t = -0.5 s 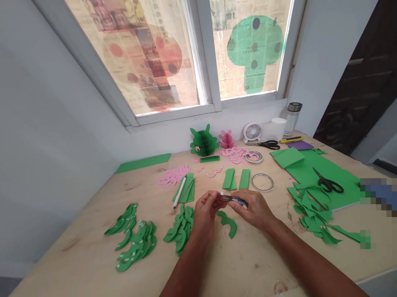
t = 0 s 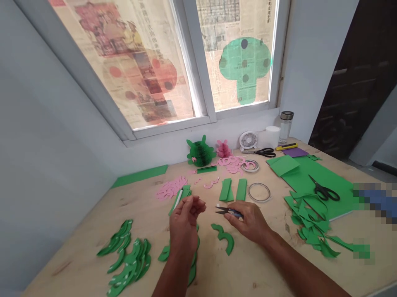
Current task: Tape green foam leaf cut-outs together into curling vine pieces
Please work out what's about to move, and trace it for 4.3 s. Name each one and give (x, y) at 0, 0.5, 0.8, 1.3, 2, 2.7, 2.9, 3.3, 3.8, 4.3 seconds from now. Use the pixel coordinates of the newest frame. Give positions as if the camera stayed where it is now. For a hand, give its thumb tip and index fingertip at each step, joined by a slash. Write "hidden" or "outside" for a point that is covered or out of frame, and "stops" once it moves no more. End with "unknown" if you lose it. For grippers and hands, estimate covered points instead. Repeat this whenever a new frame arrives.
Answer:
left hand: (195, 198)/(197, 200) (193, 159)/(195, 159) (201, 148)/(200, 144) (203, 151)/(202, 150) (190, 147)/(196, 142) (204, 152)/(197, 135) (199, 150)/(195, 135) (196, 154)/(188, 141) (199, 162)/(188, 149) (191, 157)/(185, 150)
right hand: (226, 216)/(224, 211) (225, 217)/(227, 218) stops

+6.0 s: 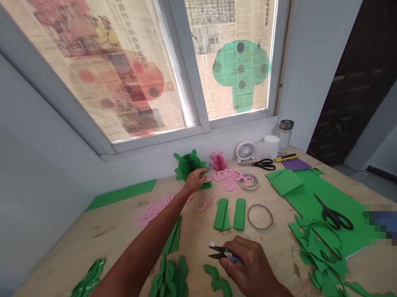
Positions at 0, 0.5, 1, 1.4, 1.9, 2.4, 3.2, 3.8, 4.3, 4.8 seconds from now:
blue-handled thread snips: (225, 254) (236, 239) (236, 240) (237, 239) (234, 248) (228, 253) (225, 265) stops
small white piece of tape: (212, 244) (223, 226) (223, 227) (224, 226) (219, 236) (216, 245) (210, 259) (210, 259) (211, 261) (207, 260)
right hand: (221, 263)/(222, 257) (231, 247)/(228, 238) (231, 247)/(226, 235) (233, 243)/(229, 238) (229, 251)/(223, 251) (228, 254)/(236, 276) (221, 273)/(220, 273) (222, 277)/(223, 273) (222, 280)/(224, 272) (224, 278)/(225, 267)

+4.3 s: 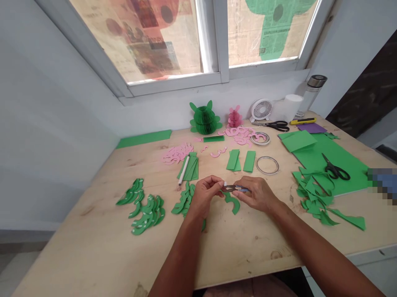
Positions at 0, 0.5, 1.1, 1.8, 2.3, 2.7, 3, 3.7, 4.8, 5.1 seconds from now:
blue-handled thread snips: (236, 188) (235, 188) (240, 181) stops
right hand: (234, 193)/(235, 191) (235, 193)/(235, 189) (236, 183)/(232, 182) stops

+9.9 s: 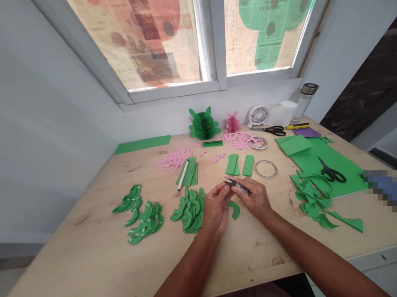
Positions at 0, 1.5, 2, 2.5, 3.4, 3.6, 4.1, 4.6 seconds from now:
blue-handled thread snips: (237, 185) (237, 185) (237, 185) (236, 186) (250, 172) (262, 168) (265, 170) (270, 178)
right hand: (234, 188)/(230, 182) (234, 189)/(232, 180) (235, 187)/(231, 181) (232, 190)/(232, 182) (247, 174)/(248, 170) (259, 169)/(261, 166) (262, 170)/(265, 168) (235, 189)/(230, 188)

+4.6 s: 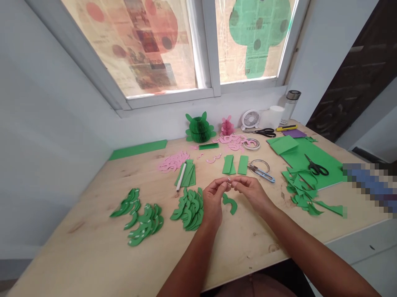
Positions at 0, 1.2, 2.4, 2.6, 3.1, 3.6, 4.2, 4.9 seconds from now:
small white piece of tape: (229, 180) (234, 183) (238, 183) (238, 183) (236, 183) (237, 184) (236, 184) (228, 192)
left hand: (227, 184)/(229, 182) (231, 188)/(234, 185) (220, 200)/(227, 196) (218, 197)/(227, 191) (218, 196)/(225, 197) (216, 200)/(225, 199) (221, 194)/(228, 194) (223, 189)/(229, 191)
right hand: (231, 183)/(227, 183) (235, 184)/(236, 187) (237, 183)/(239, 186) (237, 183)/(238, 185) (236, 183)/(237, 186) (236, 184)/(237, 186) (236, 185)/(237, 187) (230, 194)/(230, 196)

